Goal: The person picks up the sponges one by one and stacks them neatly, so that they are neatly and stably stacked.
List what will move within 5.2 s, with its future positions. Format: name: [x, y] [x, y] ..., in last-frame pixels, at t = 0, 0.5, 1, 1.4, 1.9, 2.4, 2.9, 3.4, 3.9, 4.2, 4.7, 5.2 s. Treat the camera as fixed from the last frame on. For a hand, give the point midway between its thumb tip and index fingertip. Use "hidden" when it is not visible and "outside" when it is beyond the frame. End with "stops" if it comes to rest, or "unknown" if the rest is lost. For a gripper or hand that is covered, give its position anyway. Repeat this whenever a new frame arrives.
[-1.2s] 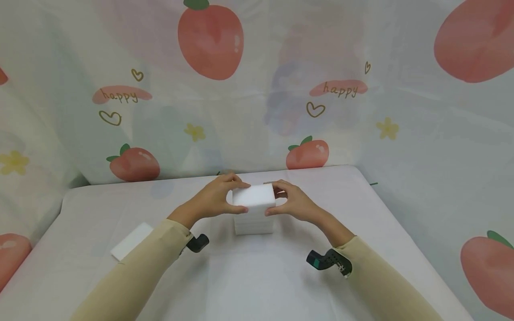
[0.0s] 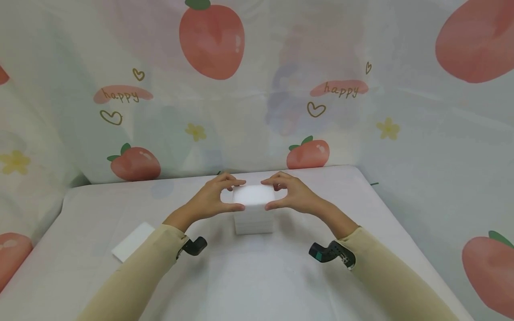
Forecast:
white rectangular sponge: [133, 242] [133, 242] [133, 242] [133, 242] [135, 241] [135, 243] [135, 241] [142, 232] [159, 215] [171, 205] [190, 191] [204, 183]
left hand: [254, 196] [213, 207] [167, 224] [150, 237] [145, 244] [145, 245] [144, 243] [152, 234] [168, 218] [179, 208] [197, 195] [211, 188]

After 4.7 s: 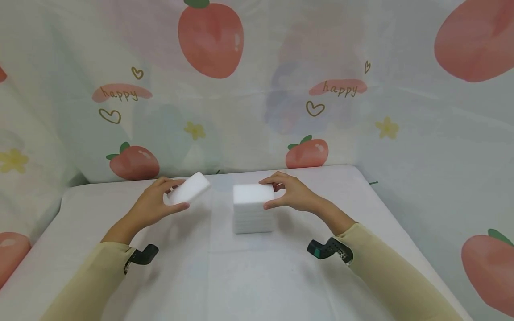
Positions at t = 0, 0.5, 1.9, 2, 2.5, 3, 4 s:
white rectangular sponge: [189, 189] [202, 181] [245, 178] [247, 179] [252, 185] [253, 187] [253, 190]
left hand: [196, 194] [210, 187] [249, 182] [251, 183] [255, 187] stops

